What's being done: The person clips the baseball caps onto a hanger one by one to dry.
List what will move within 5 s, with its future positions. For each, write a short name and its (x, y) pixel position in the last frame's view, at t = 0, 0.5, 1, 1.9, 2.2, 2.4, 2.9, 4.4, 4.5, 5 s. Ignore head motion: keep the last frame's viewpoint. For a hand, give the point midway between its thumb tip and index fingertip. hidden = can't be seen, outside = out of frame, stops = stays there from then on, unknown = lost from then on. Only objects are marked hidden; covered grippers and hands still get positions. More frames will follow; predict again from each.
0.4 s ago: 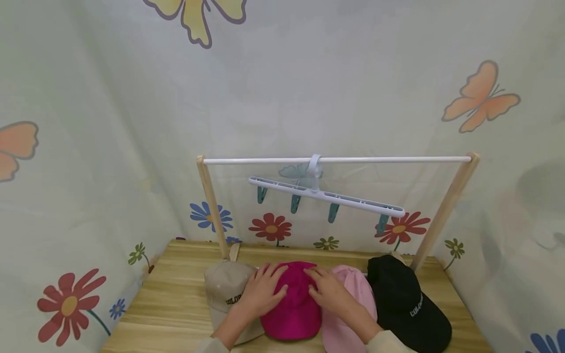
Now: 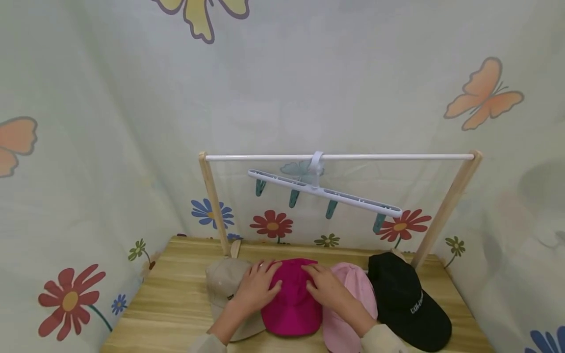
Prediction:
right hand: (308, 271) (309, 266) (311, 265) (312, 262) (312, 260) (310, 259) (309, 257) (303, 256) stops

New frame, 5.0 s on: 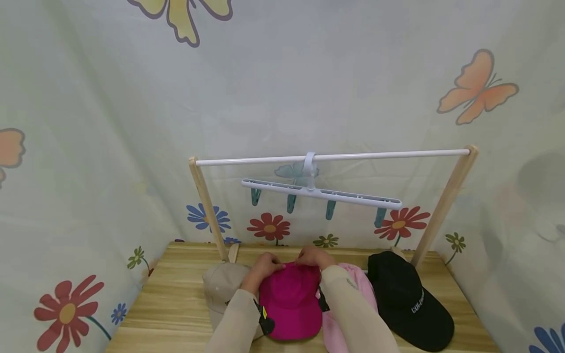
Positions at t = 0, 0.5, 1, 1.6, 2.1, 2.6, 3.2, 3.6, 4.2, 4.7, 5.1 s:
magenta baseball cap: (291, 301) (292, 300) (291, 300) (290, 299) (288, 300) (290, 299) (290, 299) (290, 300) (290, 292) (292, 290) (294, 287)
left hand: (288, 264) (285, 264) (287, 263) (285, 261) (287, 261) (289, 259) (290, 260) (290, 261) (293, 257) (294, 251) (298, 250)

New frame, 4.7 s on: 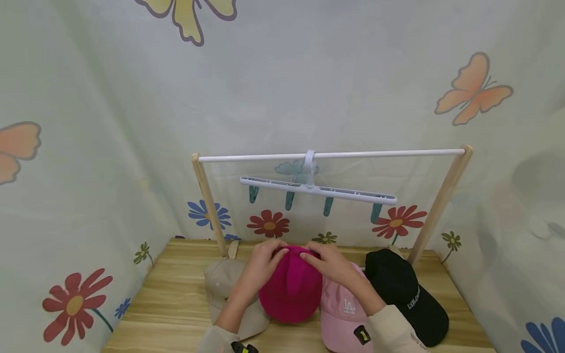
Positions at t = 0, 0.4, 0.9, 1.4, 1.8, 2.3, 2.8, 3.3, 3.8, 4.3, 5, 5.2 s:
magenta baseball cap: (290, 284) (293, 282) (296, 277) (303, 280) (308, 280) (313, 271) (317, 267) (318, 265) (319, 262) (322, 258) stops
left hand: (293, 247) (297, 246) (304, 245) (312, 244) (316, 243) (320, 236) (323, 231) (324, 229) (325, 227) (327, 219) (329, 200) (331, 199)
right hand: (305, 255) (307, 256) (309, 247) (317, 252) (322, 251) (328, 244) (330, 240) (330, 236) stops

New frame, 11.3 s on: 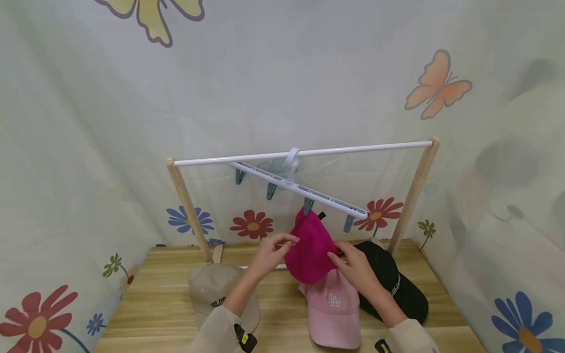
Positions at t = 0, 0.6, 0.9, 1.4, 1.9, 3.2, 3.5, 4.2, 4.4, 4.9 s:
left hand: (299, 240) (287, 286) (282, 291) (278, 294) (280, 296) (299, 302) (305, 298) (312, 293) (314, 291) (316, 283)
right hand: (331, 248) (338, 269) (334, 277) (327, 287) (327, 289) (338, 283) (340, 280) stops

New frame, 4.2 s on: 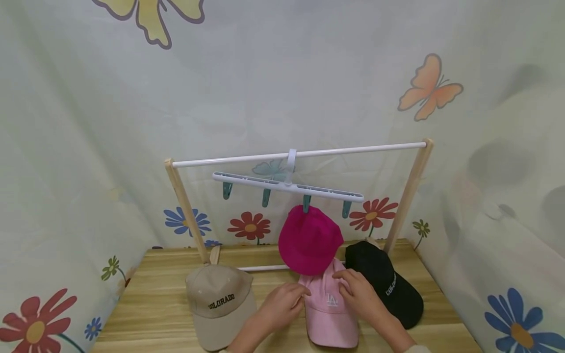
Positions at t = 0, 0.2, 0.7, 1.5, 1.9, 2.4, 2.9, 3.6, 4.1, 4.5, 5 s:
left hand: (310, 293) (312, 291) (314, 283) (315, 280) (316, 277) (314, 274) (315, 274) (320, 274) (319, 274) (316, 268) (317, 262)
right hand: (338, 279) (337, 277) (338, 276) (337, 270) (335, 268) (334, 266) (332, 262) (331, 258) (331, 253) stops

